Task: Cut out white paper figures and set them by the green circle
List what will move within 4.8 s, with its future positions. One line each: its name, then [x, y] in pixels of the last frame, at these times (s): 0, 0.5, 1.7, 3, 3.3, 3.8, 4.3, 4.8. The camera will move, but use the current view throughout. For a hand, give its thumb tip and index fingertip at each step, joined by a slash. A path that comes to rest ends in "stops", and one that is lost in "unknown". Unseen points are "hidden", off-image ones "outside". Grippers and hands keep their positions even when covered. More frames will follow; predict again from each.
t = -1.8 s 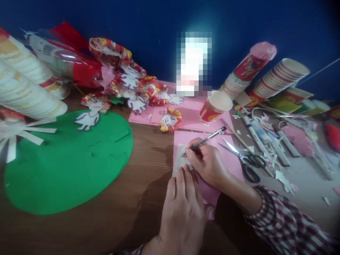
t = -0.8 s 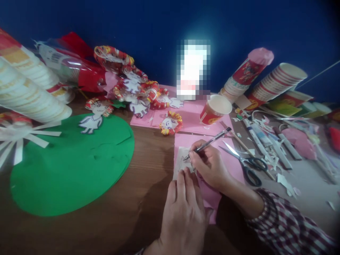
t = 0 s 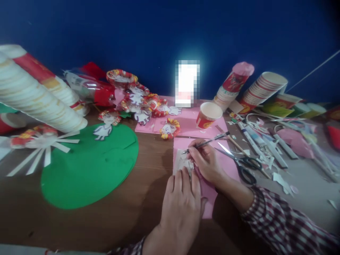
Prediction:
black and clear ballpoint pen: [206, 142] [213, 140] [200, 144] [199, 144] [199, 144] [201, 142] stops
left hand: [199, 193]/[193, 173] [192, 184]/[190, 178] [201, 185]/[190, 175] [201, 186]/[190, 177] [200, 185]/[189, 176] stops
right hand: [190, 147]/[190, 149] [198, 143]/[196, 147] [190, 151]/[189, 152] [186, 151]/[186, 153] [186, 151]/[186, 153] [187, 149]/[186, 151] stops

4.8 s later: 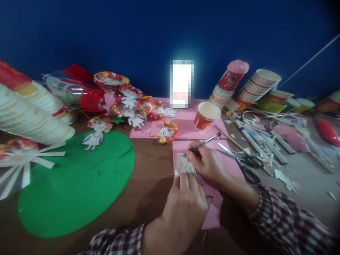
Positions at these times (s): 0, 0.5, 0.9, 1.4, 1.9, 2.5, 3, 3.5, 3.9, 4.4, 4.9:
black and clear ballpoint pen: [203, 145] [201, 148] [201, 148] [202, 149] [201, 150] [201, 150] [212, 158] [214, 182] [208, 185] stops
left hand: [202, 190]/[193, 182] [204, 190]/[193, 181] [205, 192]/[193, 179] [196, 190]/[192, 180] [202, 189]/[194, 178] [201, 187]/[193, 181] [197, 187]/[193, 182] [198, 187]/[195, 181] [192, 186]/[193, 183] [182, 155]/[181, 157] [184, 161]/[187, 160]
right hand: [188, 152]/[188, 153] [187, 159]/[188, 161] [187, 158]/[188, 160] [186, 160]/[188, 163] [187, 159]/[188, 161] [186, 159]/[188, 162] [189, 154]/[184, 152] [201, 168]/[194, 169] [196, 177]/[194, 172] stops

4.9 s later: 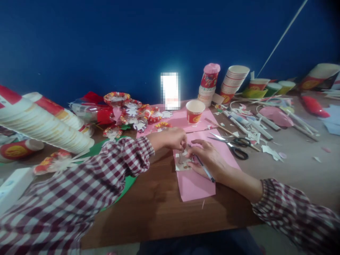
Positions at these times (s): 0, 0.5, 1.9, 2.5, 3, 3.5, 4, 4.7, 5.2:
black and clear ballpoint pen: [202, 164] [202, 165] [200, 151] [196, 155] [196, 159] [194, 159] stops
right hand: [191, 161]/[188, 157] [191, 163]/[188, 156] [185, 152]/[185, 152] [182, 154]/[184, 155] [183, 155]/[184, 158] unknown

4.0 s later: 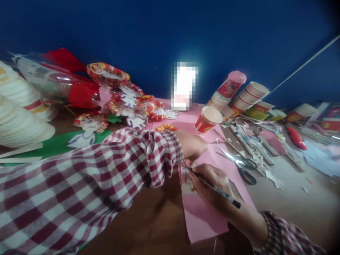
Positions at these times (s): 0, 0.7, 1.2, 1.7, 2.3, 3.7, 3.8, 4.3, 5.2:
black and clear ballpoint pen: [213, 187] [213, 186] [214, 186] [214, 186] [213, 185] [215, 186] [215, 186] [250, 200] [219, 176]

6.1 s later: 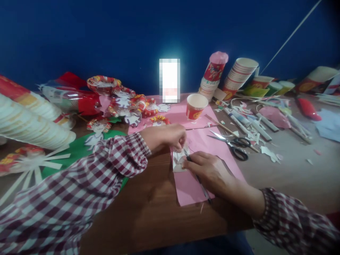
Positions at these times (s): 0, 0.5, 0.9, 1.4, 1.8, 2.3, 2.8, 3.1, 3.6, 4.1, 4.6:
black and clear ballpoint pen: [198, 177] [204, 175] [214, 151] [202, 150] [201, 153] [201, 154] [201, 154] [200, 154] [200, 154] [203, 161] [202, 158]
right hand: [191, 167]/[184, 166] [195, 164]/[183, 160] [191, 152]/[187, 153] [183, 152]/[186, 154] [183, 154]/[183, 154] [183, 154]/[183, 154] [183, 154]/[183, 154] [183, 154]/[182, 154] [183, 153]/[183, 154] [186, 157]/[182, 155] [186, 154]/[181, 150]

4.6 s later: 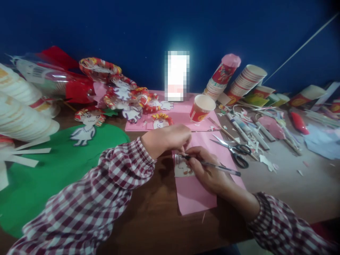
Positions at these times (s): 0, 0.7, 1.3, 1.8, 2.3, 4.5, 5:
black and clear ballpoint pen: [209, 165] [215, 168] [203, 186] [198, 187] [198, 187] [203, 161] [204, 161]
right hand: [191, 158]/[186, 154] [199, 156]/[194, 155] [189, 169]/[178, 166] [185, 172]/[176, 164] [185, 172]/[176, 165] [185, 159]/[184, 159] [184, 159]/[183, 158]

